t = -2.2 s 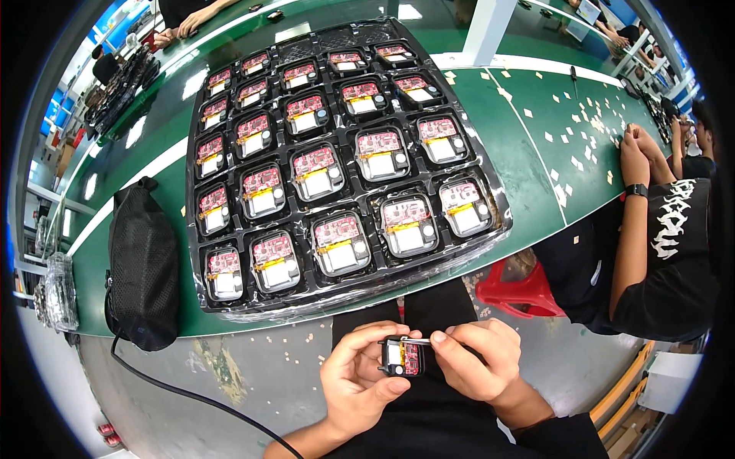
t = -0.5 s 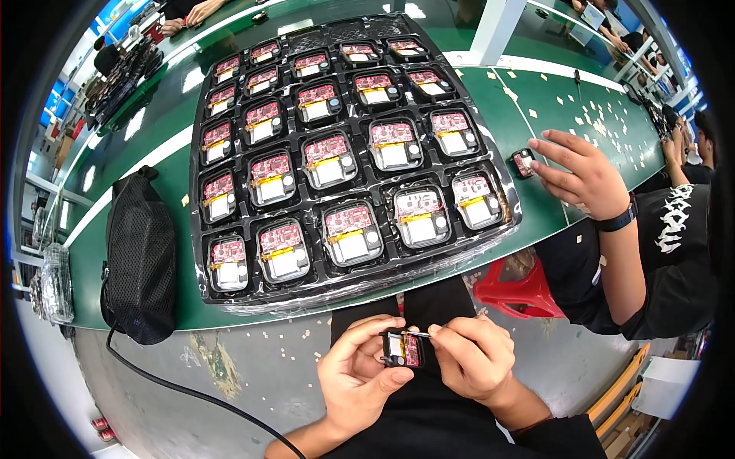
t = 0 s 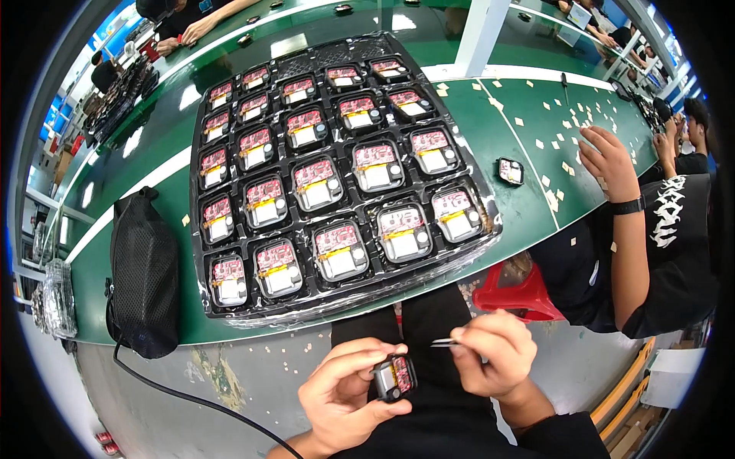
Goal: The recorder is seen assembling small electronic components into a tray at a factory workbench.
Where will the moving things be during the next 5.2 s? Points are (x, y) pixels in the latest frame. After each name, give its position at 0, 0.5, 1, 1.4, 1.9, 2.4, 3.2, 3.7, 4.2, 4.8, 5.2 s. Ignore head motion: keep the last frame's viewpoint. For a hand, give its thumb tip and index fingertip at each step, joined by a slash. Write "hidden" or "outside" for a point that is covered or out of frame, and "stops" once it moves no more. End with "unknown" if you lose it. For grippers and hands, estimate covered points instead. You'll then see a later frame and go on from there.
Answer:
black module with red circuit board: (394, 378) (315, 181) (304, 117) (300, 87) (297, 63) stops
black module with red circuit board: (510, 171) (516, 178) (517, 178) (530, 195) (460, 381) (414, 354) (412, 349) (412, 350) (409, 350) (414, 354) (395, 418)
metal tweezers: (446, 342) hidden hidden hidden (505, 390) (457, 329) (426, 341) (424, 340) (424, 342) (424, 342) (526, 294)
left hand: (411, 410)/(381, 352) (344, 218)/(304, 139) (310, 71)/(298, 67) (342, 99)/(340, 63) (411, 350)/(453, 351) (396, 364)/(413, 327) (415, 373)/(395, 330) (419, 373)/(396, 331) (418, 375)/(394, 332) (424, 376)/(400, 337) (418, 458)/(363, 395)
right hand: (453, 335)/(452, 328) (506, 186)/(521, 170) (505, 186)/(519, 176) (506, 210)/(535, 180) (458, 391)/(458, 356) (451, 349)/(446, 310) (443, 347)/(439, 336) (438, 344)/(435, 337) (438, 348)/(436, 337) (439, 349)/(435, 338) (513, 300)/(524, 283)

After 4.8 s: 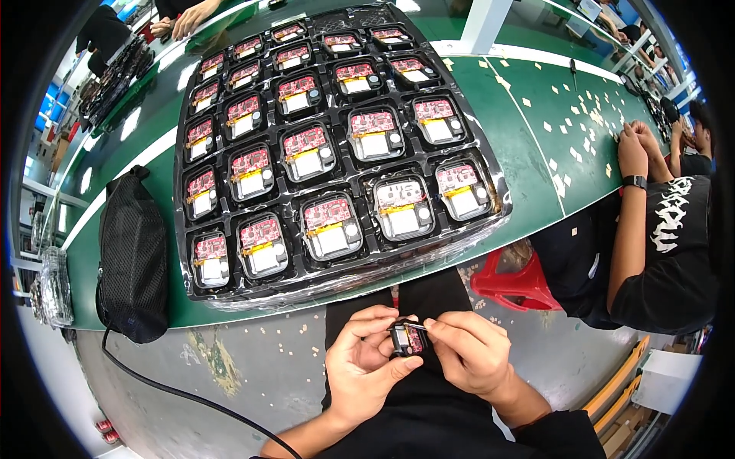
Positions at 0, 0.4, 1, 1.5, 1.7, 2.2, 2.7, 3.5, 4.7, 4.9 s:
black module with red circuit board: (408, 339) (383, 409) (318, 8) (328, 16) stops
black module with red circuit board: hidden hidden hidden hidden hidden hidden hidden (540, 157) (397, 329) (402, 330)
metal tweezers: (418, 326) (527, 279) (493, 172) (492, 172) (488, 172) (481, 178) (493, 189) (531, 164) (419, 317) (419, 317)
left hand: (417, 362)/(392, 320) (409, 453)/(350, 385) (336, 22)/(314, 11) (357, 31)/(329, 36) (339, 18)/outside (142, 230)/(142, 215) (173, 250)/(172, 235) (384, 392)/(373, 384) (411, 355)/(386, 301) (416, 356)/(391, 302)
right hand: (434, 333)/(430, 322) (513, 285)/(526, 267) (492, 183)/(494, 167) (490, 185)/(493, 169) (488, 185)/(490, 169) (481, 187)/(483, 170) (489, 191)/(493, 173) (528, 165)/(547, 161) (433, 326)/(436, 311) (435, 325)/(436, 314)

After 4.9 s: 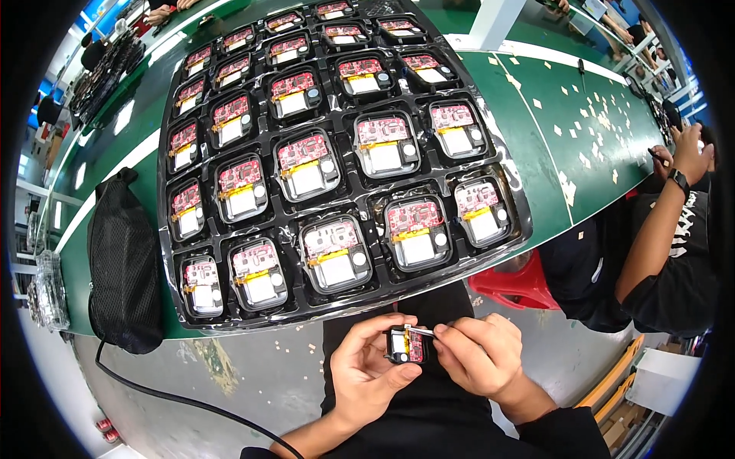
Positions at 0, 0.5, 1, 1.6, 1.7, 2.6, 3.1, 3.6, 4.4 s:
black module with red circuit board: (405, 345) (407, 345) (402, 343) (402, 346) (404, 351) (370, 178) hidden hidden (381, 22)
metal tweezers: (423, 330) (425, 331) (422, 330) (420, 334) (418, 338) (536, 171) (515, 146) (495, 159) (481, 155)
left hand: (420, 372)/(394, 316) (423, 371)/(398, 316) (418, 364)/(395, 313) (420, 369)/(395, 317) (422, 376)/(397, 322) (498, 296)/(378, 54) (402, 13)/(375, 4) (416, 3)/outside unknown
right hand: (439, 337)/(441, 329) (437, 338)/(440, 326) (435, 337)/(438, 325) (431, 339)/(433, 330) (430, 344)/(432, 335) (540, 176)/(534, 166) (524, 157)/(515, 154) (502, 165)/(498, 165) (492, 165)/(490, 164)

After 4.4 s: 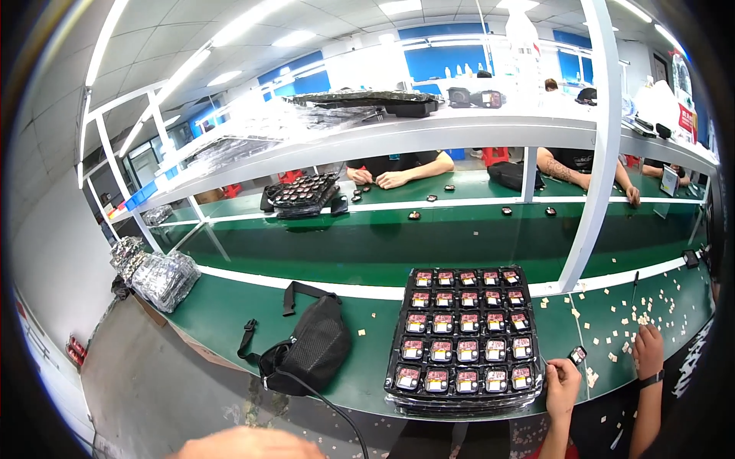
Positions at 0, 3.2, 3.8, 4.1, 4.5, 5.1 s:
black module with red circuit board: (578, 355) (578, 355) (573, 359) (581, 370) (533, 429) (480, 439)
left hand: outside (413, 290)/(395, 258) (419, 394)/(432, 356) (395, 366)/(379, 328) outside outside/(468, 434)
right hand: (549, 367)/(548, 367) (553, 366)/(555, 361) (567, 364)/(579, 357) (576, 373)/(586, 359) (515, 449)/(540, 427) outside/(490, 437)

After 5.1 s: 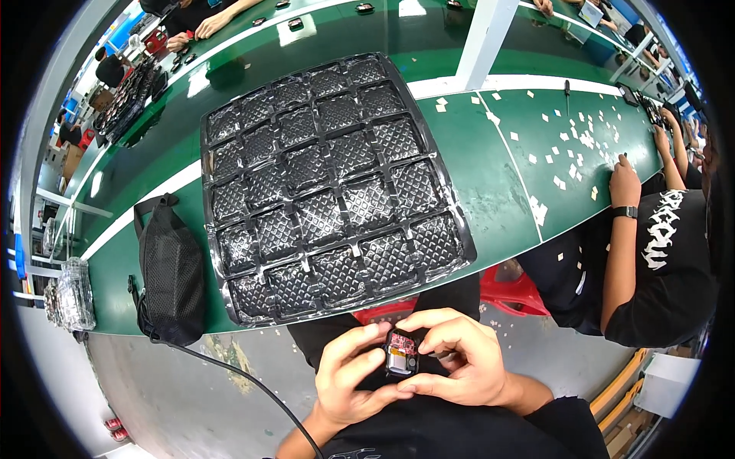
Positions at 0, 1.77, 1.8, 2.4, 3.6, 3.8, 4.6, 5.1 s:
black module with red circuit board: (402, 353) (373, 357) (373, 357) (369, 365) (261, 290) (255, 290) (248, 296) (248, 296)
black module with red circuit board: hidden (519, 183) (519, 183) (519, 183) (529, 195) (517, 199) (403, 384) (373, 365)
metal tweezers: hidden (397, 338) (397, 339) (398, 350) hidden hidden (429, 396) (410, 338)
left hand: (415, 393)/(380, 351) (396, 385)/(369, 323) (396, 384)/(369, 322) (391, 391)/(361, 333) (301, 317)/(268, 293) (291, 320)/(261, 294) (385, 415)/(368, 326) (376, 399)/(360, 323)
right hand: (403, 385)/(417, 344) (408, 346)/(408, 331) (410, 346)/(408, 331) (416, 346)/(411, 336) (524, 201)/(536, 192) (515, 203)/(525, 195) (395, 405)/(419, 361) (419, 342)/(427, 334)

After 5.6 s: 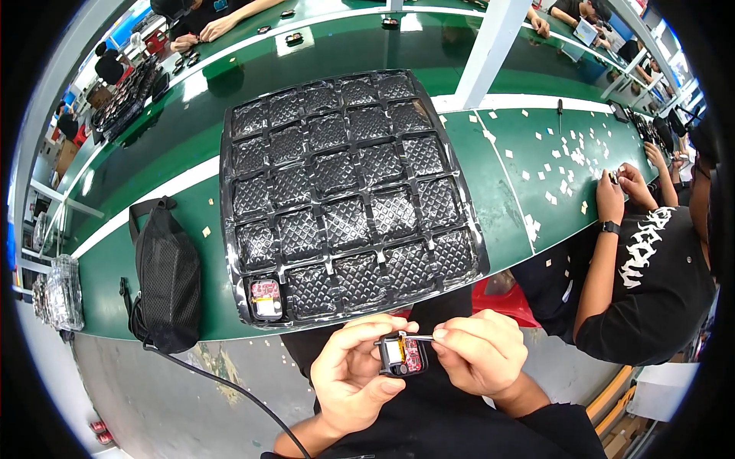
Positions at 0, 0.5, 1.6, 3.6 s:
black module with red circuit board: (402, 356) (401, 356) (404, 360) (299, 292)
right hand: (433, 339)/(438, 333) (432, 340)/(439, 332) (429, 342)/(433, 334) (476, 225)/(480, 215)

